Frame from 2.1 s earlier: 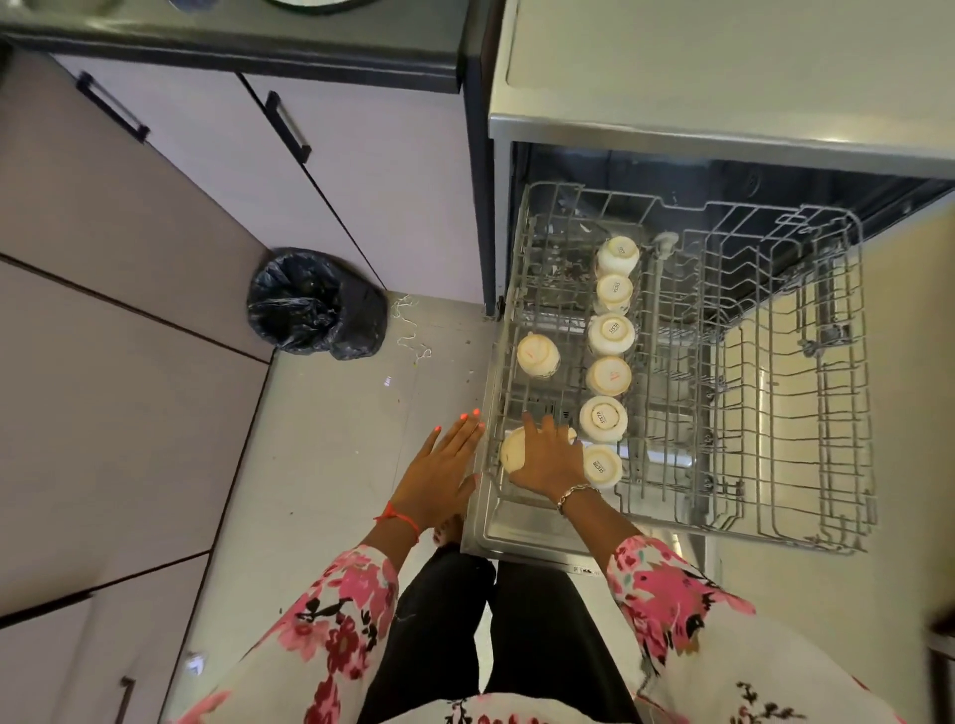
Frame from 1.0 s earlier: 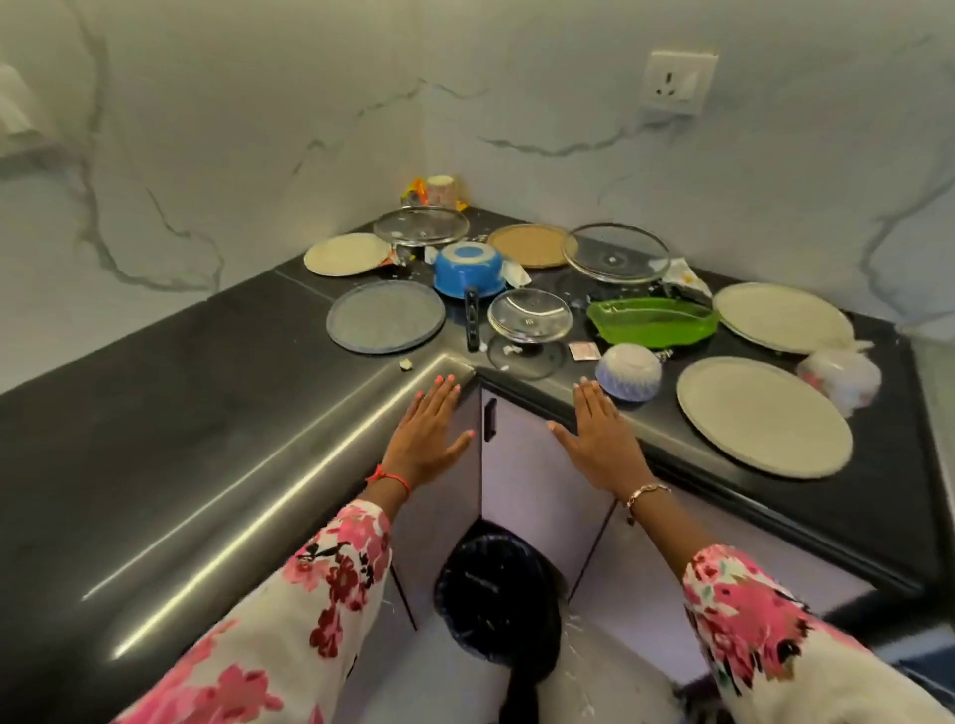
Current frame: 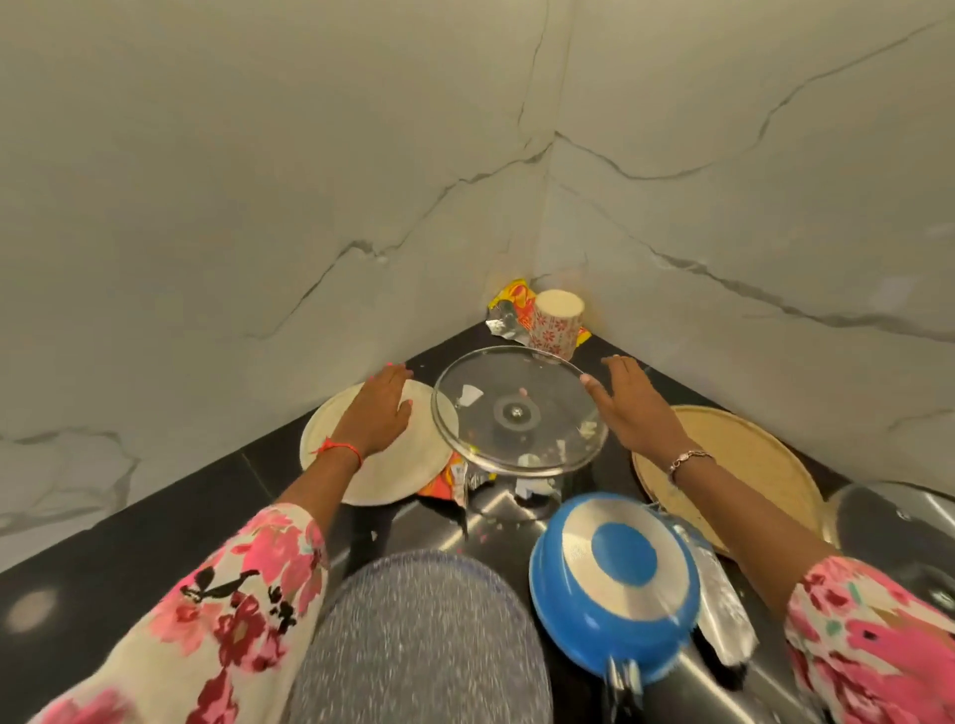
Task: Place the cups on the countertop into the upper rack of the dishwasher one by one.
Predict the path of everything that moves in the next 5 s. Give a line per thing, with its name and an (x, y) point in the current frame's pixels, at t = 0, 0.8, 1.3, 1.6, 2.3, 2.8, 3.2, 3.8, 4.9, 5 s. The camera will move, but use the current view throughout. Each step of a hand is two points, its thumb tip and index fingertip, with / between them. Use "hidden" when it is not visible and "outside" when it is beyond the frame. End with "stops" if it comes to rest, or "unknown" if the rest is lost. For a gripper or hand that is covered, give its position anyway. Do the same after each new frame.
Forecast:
red floral mug: (555, 324) (549, 326) (589, 319) (663, 463) hidden hidden hidden hidden hidden hidden
left hand: (406, 404)/(408, 373) (454, 380)/(443, 345) (433, 382)/(429, 353) (447, 527)/(434, 469) unknown
right hand: (584, 379)/(604, 361) (531, 328)/(545, 289) (571, 328)/(581, 267) (635, 469)/(655, 360) unknown

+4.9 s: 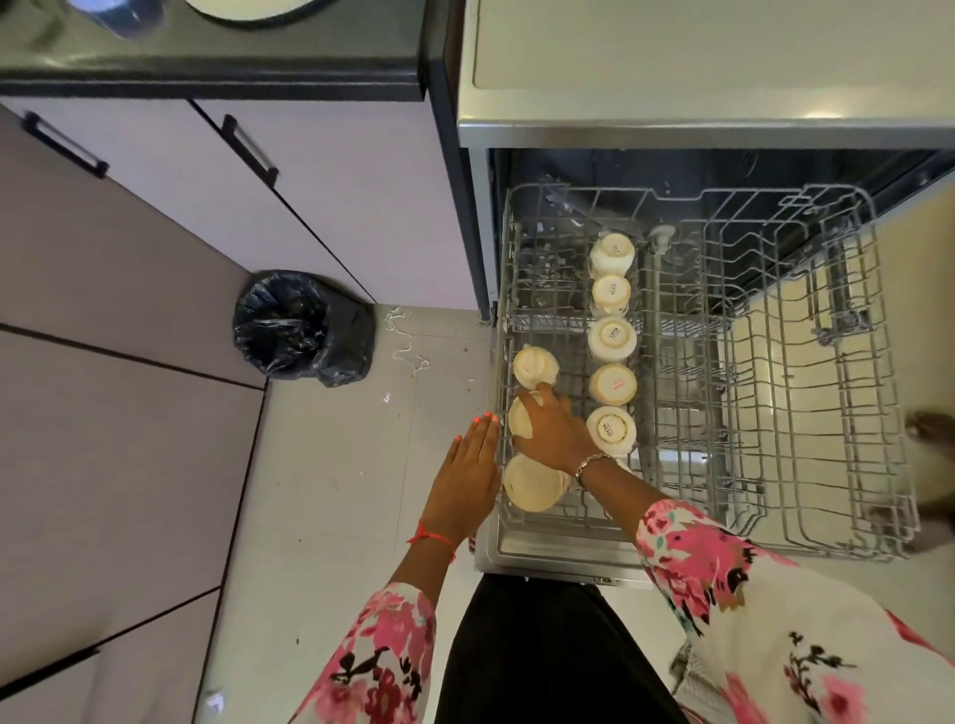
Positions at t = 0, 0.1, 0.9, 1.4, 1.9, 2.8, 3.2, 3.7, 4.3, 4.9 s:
white bowl with blue pattern: (107, 6) (107, 6) (107, 6) (107, 6) outside outside (110, 295) (409, 587) (753, 561) (696, 481)
left hand: (495, 455)/(492, 412) (491, 457)/(485, 412) (107, 354)/(99, 308) (29, 149)/outside (9, 16)/outside (22, 91)/outside (136, 376)/(116, 315) (348, 610)/(342, 522) (645, 610)/(622, 529) (603, 545)/(624, 519)
right hand: (514, 436)/(520, 386) (510, 423)/(522, 377) (214, 304)/(237, 249) (47, 43)/outside (65, 11)/outside (38, 42)/outside (147, 341)/(123, 246) (401, 616)/(420, 523) (709, 578)/(742, 497) (673, 509)/(673, 440)

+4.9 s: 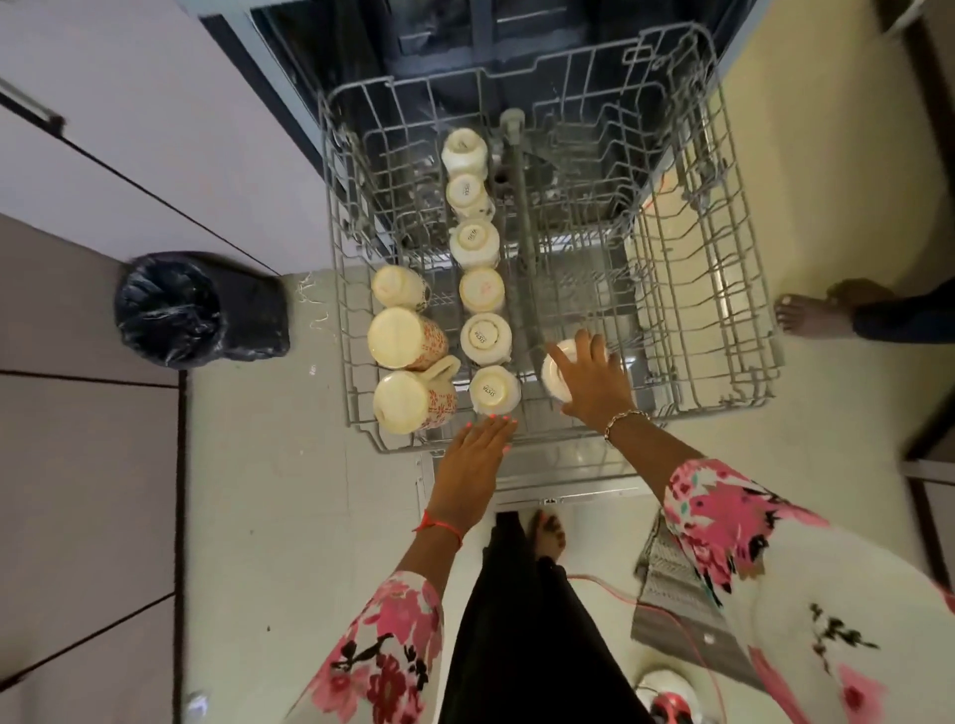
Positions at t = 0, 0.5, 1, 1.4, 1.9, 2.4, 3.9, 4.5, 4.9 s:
left hand: (483, 453)/(510, 426) (481, 468)/(510, 436) (233, 447)/(245, 420) outside outside outside outside outside outside
right hand: (561, 407)/(551, 337) (544, 401)/(551, 335) (325, 370)/(326, 296) outside outside outside outside outside outside

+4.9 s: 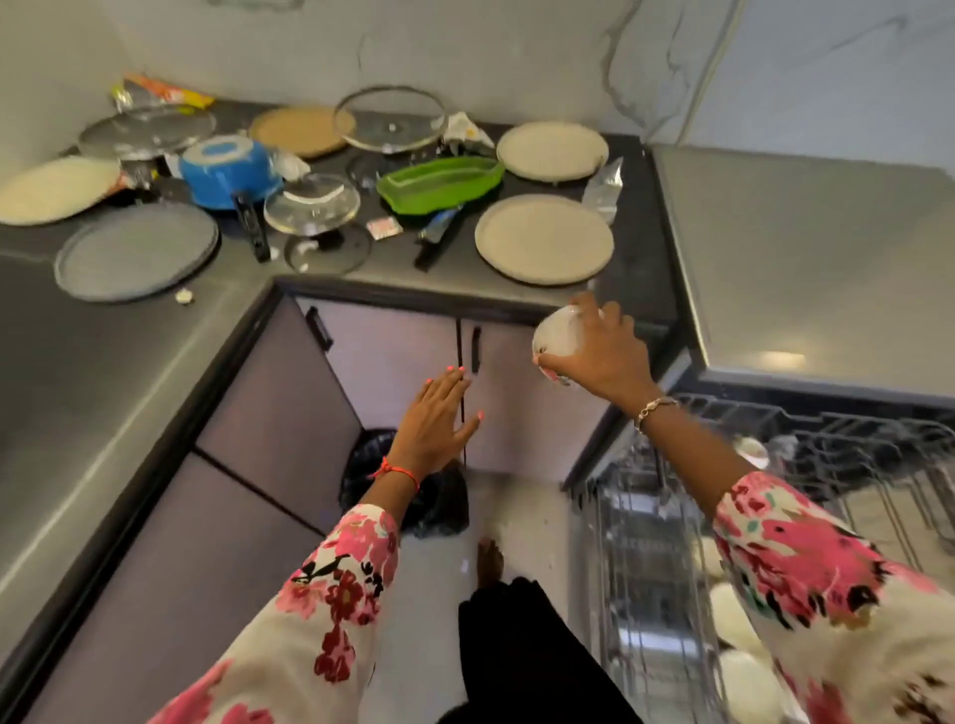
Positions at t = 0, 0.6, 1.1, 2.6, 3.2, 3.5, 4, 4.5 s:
white bowl with pink flowers: (563, 342) (762, 646) (921, 643) (865, 627) stops
left hand: (482, 413)/(469, 377) (692, 697)/(660, 636) outside outside/(777, 706) (414, 570)/(385, 498) (315, 431)/(296, 388) (208, 302)/(174, 290) (190, 306)/(158, 299)
right hand: (537, 361)/(575, 304) (754, 683)/(777, 605) (919, 675)/(922, 606) (806, 668)/(786, 601) (500, 488)/(506, 430) (403, 358)/(414, 315) (230, 225)/(239, 210) (243, 209)/(264, 192)

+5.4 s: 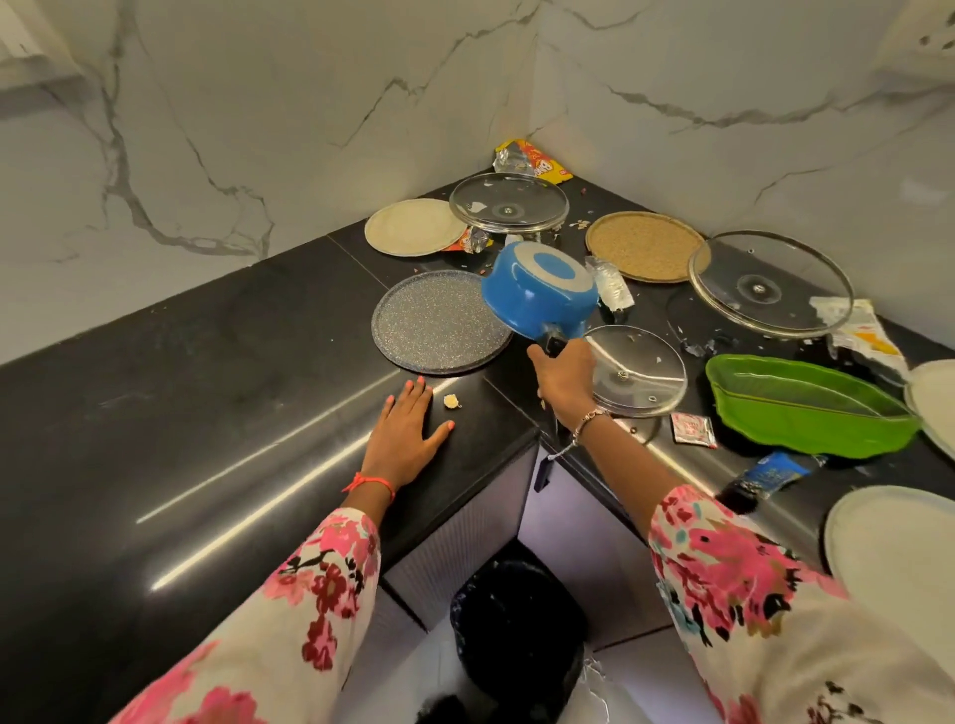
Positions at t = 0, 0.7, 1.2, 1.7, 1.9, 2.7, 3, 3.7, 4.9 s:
blue saucepan: (540, 291) outside outside hidden hidden outside outside outside outside
left hand: (450, 421)/(427, 381) outside outside unknown
right hand: (527, 345)/(546, 352) outside outside unknown

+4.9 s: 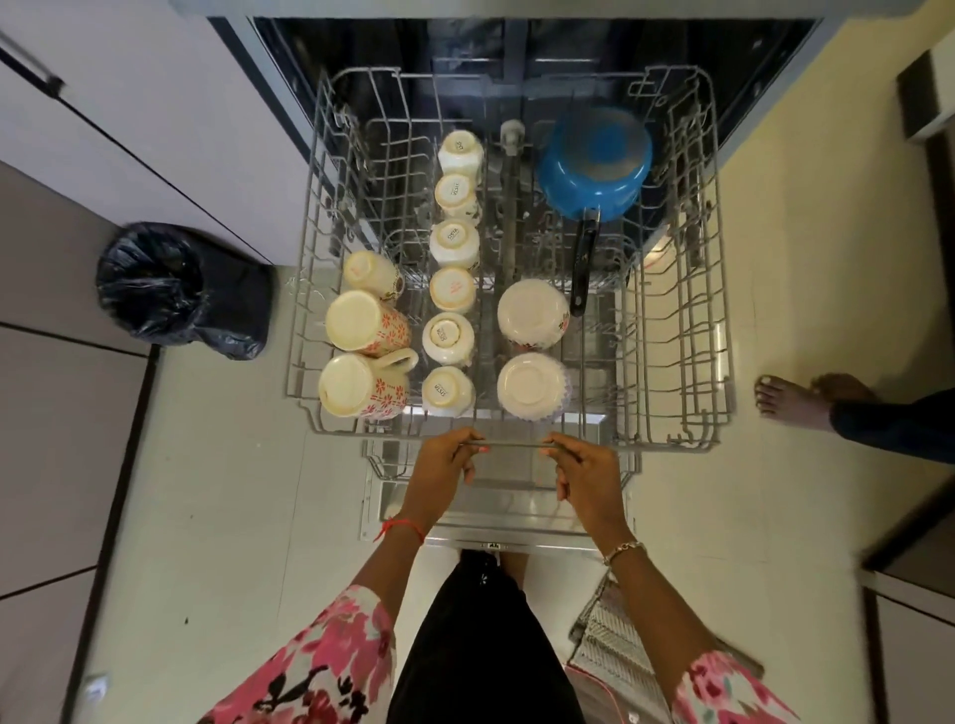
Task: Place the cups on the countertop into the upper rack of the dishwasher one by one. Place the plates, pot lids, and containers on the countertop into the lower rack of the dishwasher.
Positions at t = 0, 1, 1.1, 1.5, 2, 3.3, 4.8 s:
upper dishwasher rack: (510, 254) (523, 96) (523, 95) (522, 106) stops
large cream plate: outside outside outside outside outside outside (286, 396)
left hand: (466, 444)/(481, 447) (486, 153)/(494, 153) (485, 152)/(494, 154) (477, 148)/(477, 136) (191, 223)/(162, 181) outside (108, 485)/(119, 412)
right hand: (548, 447)/(541, 440) (550, 147)/(545, 149) (549, 144)/(546, 147) (538, 156)/(548, 145) (275, 209)/(311, 174) outside (287, 420)/(337, 398)

